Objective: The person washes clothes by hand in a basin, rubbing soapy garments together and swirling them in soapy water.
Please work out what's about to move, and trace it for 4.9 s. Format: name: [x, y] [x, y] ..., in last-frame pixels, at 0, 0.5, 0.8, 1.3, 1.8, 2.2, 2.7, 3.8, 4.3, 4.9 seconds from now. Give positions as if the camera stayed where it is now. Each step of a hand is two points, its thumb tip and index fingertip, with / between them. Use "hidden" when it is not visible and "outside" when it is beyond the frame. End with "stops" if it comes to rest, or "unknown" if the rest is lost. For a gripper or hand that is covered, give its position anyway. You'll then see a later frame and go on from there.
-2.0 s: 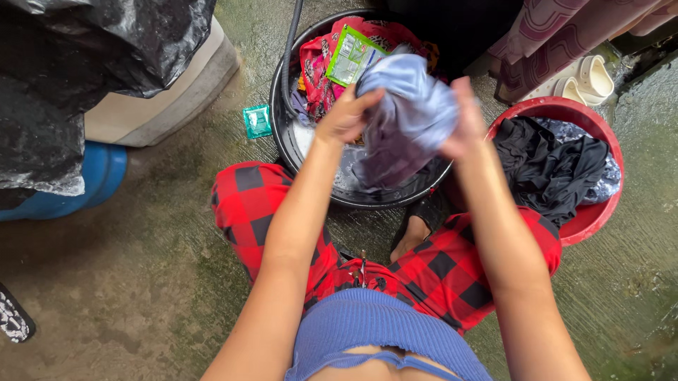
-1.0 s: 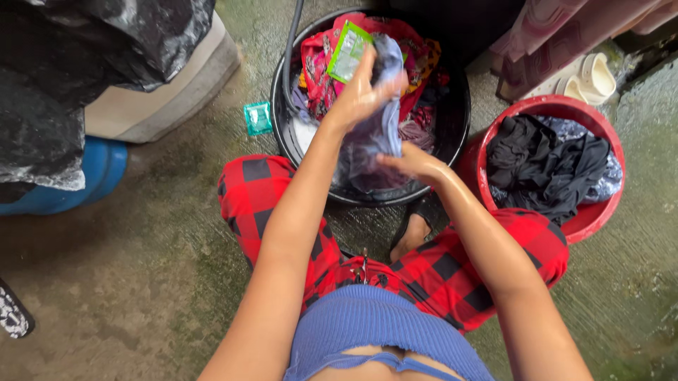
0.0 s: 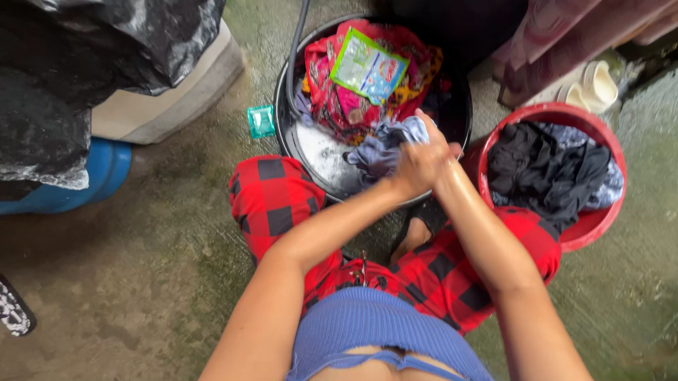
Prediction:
light blue garment: [386, 148] [397, 139] [426, 121] [399, 151] [412, 122] [423, 136] [403, 164] [372, 178] [416, 123] [410, 151]
left hand: [424, 100]/[412, 105] [409, 120]/[406, 105] [392, 99]/[407, 85] [403, 96]/[392, 97] [404, 136]/[401, 92] [458, 148]/[445, 113] [388, 129]/[377, 139] [366, 185]/[358, 148] [431, 153]/[440, 134] [423, 129]/[407, 123]
right hand: [420, 116]/[405, 114] [411, 119]/[404, 112] [518, 77]/[471, 75] [409, 115]/[396, 117] [419, 124]/[409, 113] [430, 109]/[408, 107] [415, 152]/[404, 151] [362, 161]/[362, 161] [424, 103]/[400, 103] [409, 112]/[396, 116]

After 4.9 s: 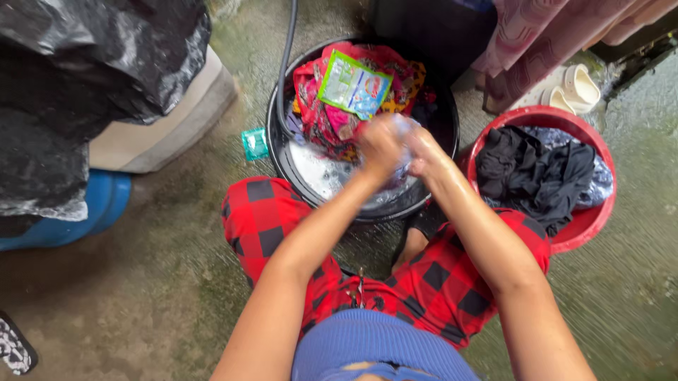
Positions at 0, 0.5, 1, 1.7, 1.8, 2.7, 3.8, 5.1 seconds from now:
light blue garment: [400, 153] [413, 131] [399, 136] [411, 127] [420, 124] [381, 153] [409, 139] [415, 140]
left hand: [411, 131]/[395, 127] [393, 155]/[399, 112] [374, 89]/[388, 90] [378, 140]/[390, 112] [384, 142]/[391, 127] [400, 105]/[399, 110] [437, 151]/[438, 133] [389, 122]/[401, 99]
right hand: [397, 116]/[385, 121] [440, 96]/[422, 99] [412, 123]/[413, 121] [437, 104]/[430, 86] [466, 98]/[456, 80] [398, 141]/[410, 126] [427, 108]/[401, 109] [496, 86]/[430, 100]

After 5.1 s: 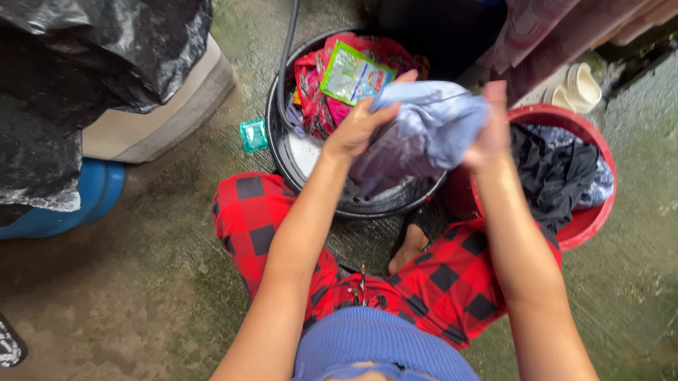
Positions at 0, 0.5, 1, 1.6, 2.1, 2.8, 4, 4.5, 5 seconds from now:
light blue garment: [418, 132] [404, 151] [421, 136] [397, 137] [383, 147] [355, 179] [356, 165] [377, 130] [386, 145]
left hand: [392, 114]/[404, 90] [411, 111]/[395, 98] [418, 107]/[421, 103] [405, 146]/[385, 116] [446, 157]/[444, 141] [338, 166]/[311, 151] [350, 171]/[355, 148] [362, 118]/[366, 93] [422, 121]/[412, 93]
right hand: [502, 77]/[434, 92] [414, 105]/[400, 116] [415, 140]/[413, 130] [418, 101]/[412, 116] [427, 111]/[397, 118] [360, 174]/[368, 181] [357, 138]/[350, 145] [417, 83]/[380, 84] [411, 104]/[389, 102]

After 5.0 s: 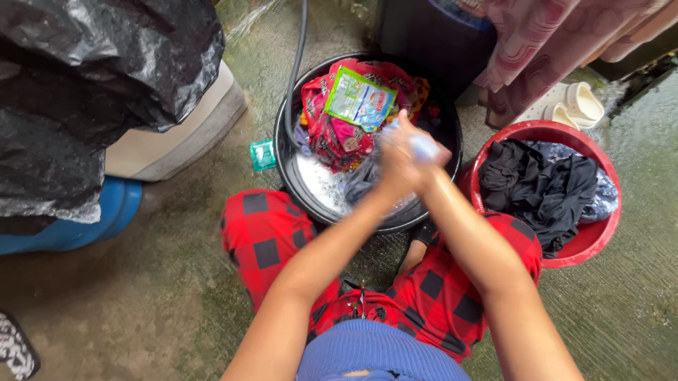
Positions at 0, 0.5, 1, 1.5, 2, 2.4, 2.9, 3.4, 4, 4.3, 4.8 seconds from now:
light blue garment: [387, 159] [383, 145] [417, 129] [398, 157] [395, 154] [384, 164] [412, 132] [385, 169] [418, 142] [396, 154] [407, 150]
left hand: [419, 136]/[409, 111] [400, 92]/[388, 84] [385, 151]/[392, 127] [414, 121]/[405, 119] [396, 128]/[394, 122] [402, 122]/[402, 114] [377, 137]/[388, 123] [385, 106]/[376, 119] [378, 149]/[387, 124] [446, 171]/[429, 145] [402, 130]/[394, 86]
right hand: [410, 121]/[390, 120] [376, 160]/[373, 154] [471, 95]/[440, 90] [408, 118]/[387, 127] [409, 122]/[401, 117] [379, 177]/[386, 176] [487, 93]/[449, 93] [391, 133]/[380, 141] [474, 115]/[453, 100] [407, 116]/[390, 117] [377, 166]/[376, 160]

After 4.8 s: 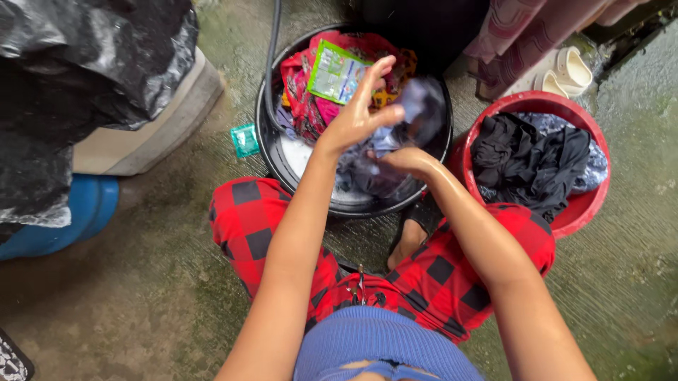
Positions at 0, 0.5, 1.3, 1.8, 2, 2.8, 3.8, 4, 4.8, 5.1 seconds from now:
light blue garment: [398, 135] [404, 125] [397, 128] [385, 140] [386, 167] [360, 158] [351, 202] [354, 203] [365, 157] [373, 151]
left hand: [393, 116]/[383, 68] [391, 111]/[399, 95] [403, 156]/[396, 137] [375, 113]/[374, 90] [378, 175]/[371, 146] [344, 135]/[332, 142] [351, 200]/[340, 178] [341, 201]/[331, 180] [375, 145]/[378, 141] [391, 114]/[379, 118]
right hand: [368, 154]/[366, 147] [451, 76]/[418, 86] [429, 92]/[413, 85] [409, 162]/[409, 147] [404, 150]/[400, 152] [376, 131]/[369, 131] [353, 192]/[353, 183] [359, 190]/[357, 182] [397, 126]/[375, 128] [370, 133]/[363, 136]

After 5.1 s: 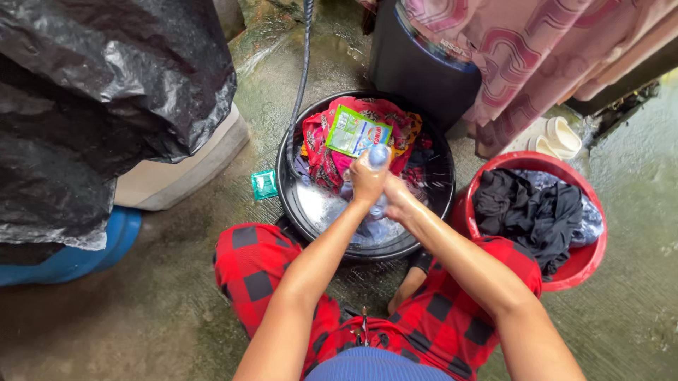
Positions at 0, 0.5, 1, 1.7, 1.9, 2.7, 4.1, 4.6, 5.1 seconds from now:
light blue garment: [375, 185] [377, 190] [403, 176] [379, 186] [380, 173] [369, 179] [366, 199] [372, 189] [401, 166]
left hand: [390, 153]/[380, 157] [377, 148]/[375, 150] [383, 187]/[380, 173] [379, 148]/[367, 148] [376, 169]/[368, 157] [380, 150]/[362, 122] [357, 169]/[355, 164] [372, 158]/[374, 150] [357, 176]/[362, 164]
right hand: [373, 170]/[366, 172] [378, 188]/[372, 187] [427, 143]/[412, 145] [383, 162]/[372, 164] [412, 137]/[387, 139] [362, 197]/[363, 201] [361, 188]/[362, 191] [364, 180]/[364, 174] [447, 128]/[424, 132]

